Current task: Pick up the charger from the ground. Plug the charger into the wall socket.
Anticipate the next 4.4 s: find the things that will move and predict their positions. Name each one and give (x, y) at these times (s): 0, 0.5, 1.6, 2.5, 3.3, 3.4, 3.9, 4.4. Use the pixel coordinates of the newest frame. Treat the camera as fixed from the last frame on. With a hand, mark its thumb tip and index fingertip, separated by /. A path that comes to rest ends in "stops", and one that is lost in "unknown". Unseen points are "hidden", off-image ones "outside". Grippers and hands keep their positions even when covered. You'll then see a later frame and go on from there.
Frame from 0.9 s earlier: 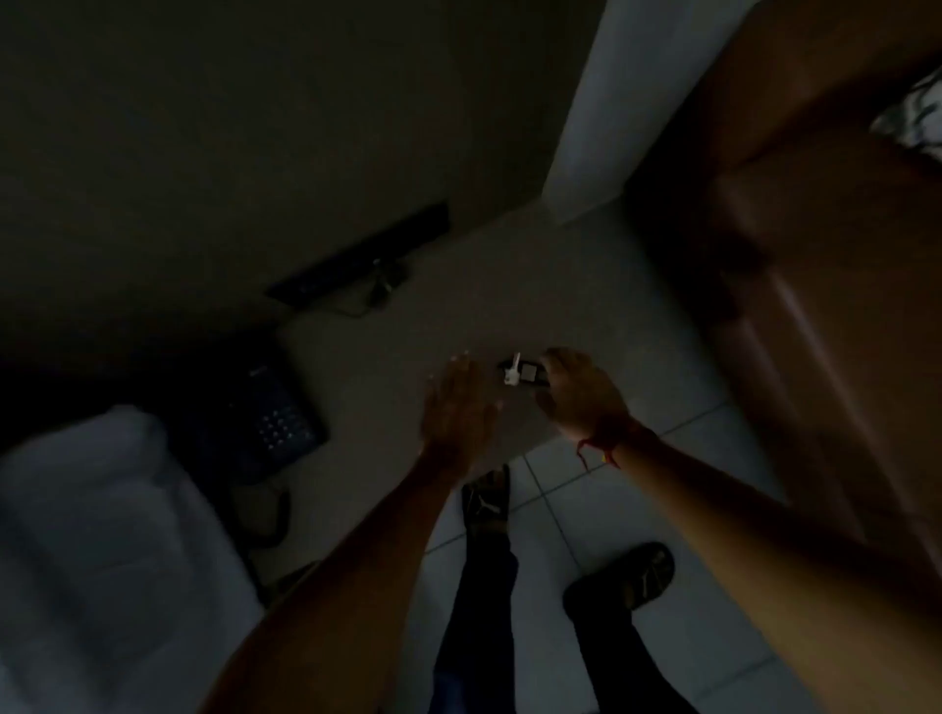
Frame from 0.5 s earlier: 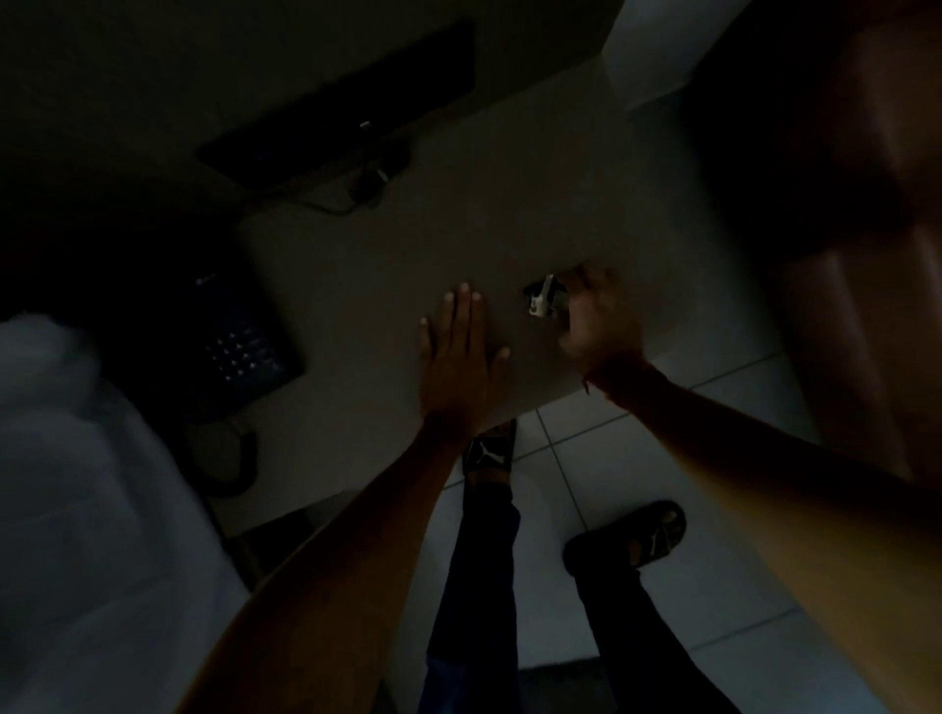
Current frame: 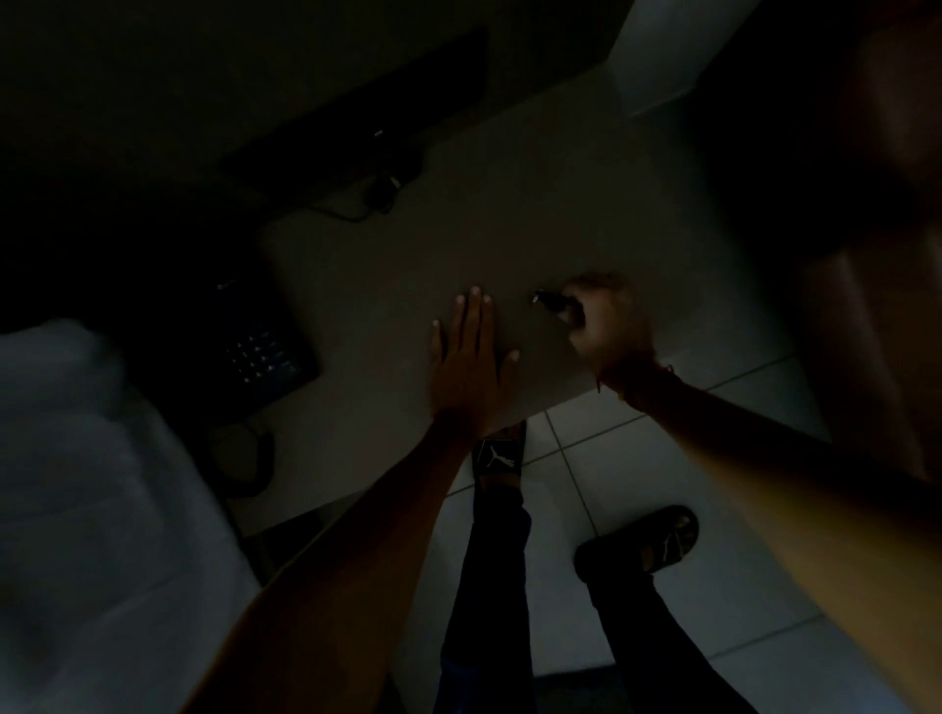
keys with black key tag: (556, 303) (889, 40) hidden hidden hidden hidden hidden hidden
left hand: (510, 346)/(477, 299) (655, 132)/(606, 35) unknown
right hand: (570, 307)/(566, 293) (875, 85)/(881, 48) unknown

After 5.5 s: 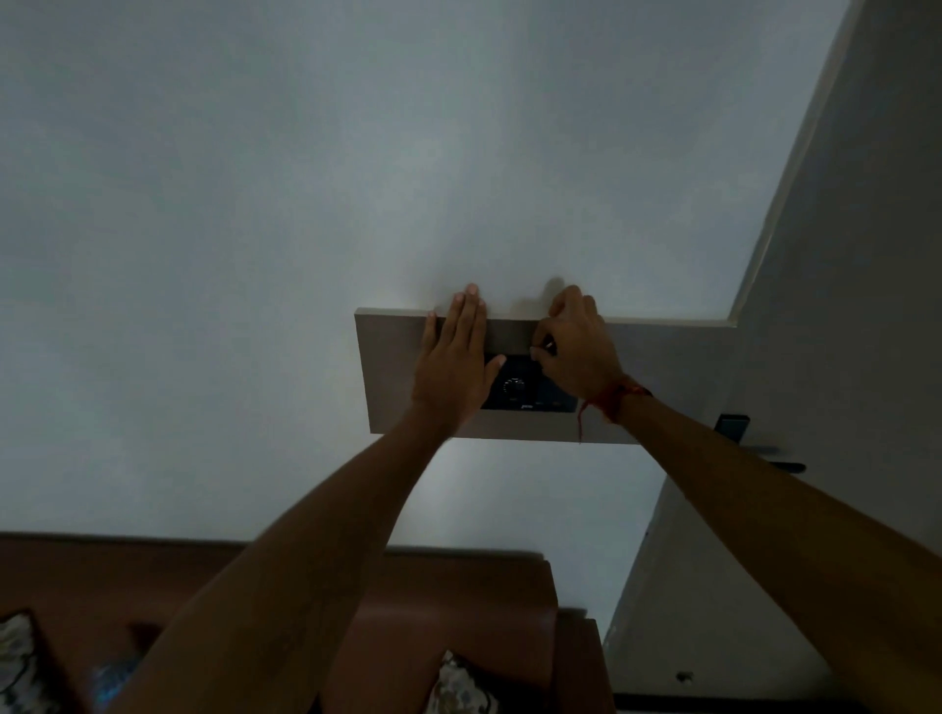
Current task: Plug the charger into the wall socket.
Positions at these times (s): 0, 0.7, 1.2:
right hand: (535, 352)/(544, 349) (568, 355)/(556, 335) (565, 355)/(557, 334)

